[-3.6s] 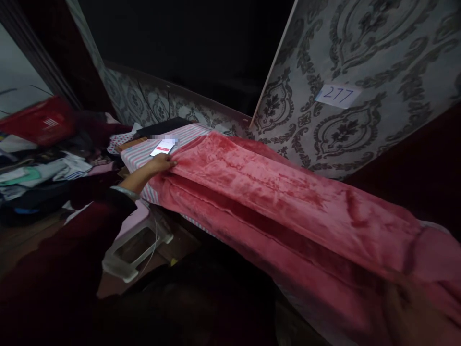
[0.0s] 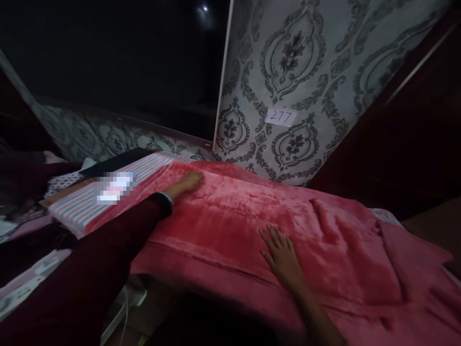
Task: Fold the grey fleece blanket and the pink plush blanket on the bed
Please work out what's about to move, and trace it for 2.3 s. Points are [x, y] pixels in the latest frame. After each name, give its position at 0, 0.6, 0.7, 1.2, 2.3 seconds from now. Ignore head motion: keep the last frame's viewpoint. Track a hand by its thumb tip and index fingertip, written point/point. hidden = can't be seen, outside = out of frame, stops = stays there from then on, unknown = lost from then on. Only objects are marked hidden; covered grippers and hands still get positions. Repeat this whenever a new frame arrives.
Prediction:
pink plush blanket: [277, 226] [275, 231] [276, 230] [252, 226] [237, 205]
left hand: [202, 181]/[204, 180] [194, 167]/[195, 166] [198, 168]/[198, 164] [198, 175]/[196, 169] [252, 212]/[254, 202]

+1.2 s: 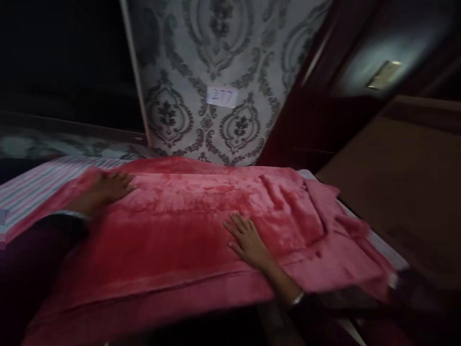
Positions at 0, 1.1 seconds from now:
pink plush blanket: [216, 223] [197, 205]
left hand: [137, 184]/[134, 176] [213, 210]/[214, 197]
right hand: [227, 243]/[223, 224] [356, 223]/[354, 223]

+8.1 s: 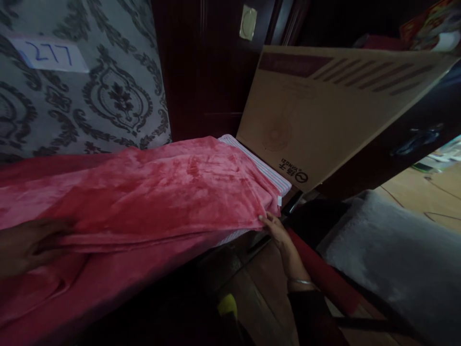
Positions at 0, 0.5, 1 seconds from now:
pink plush blanket: [76, 204] [99, 200] [123, 183]
right hand: [257, 215]/[258, 214] [253, 201]/[255, 199] [248, 200]/[249, 200]

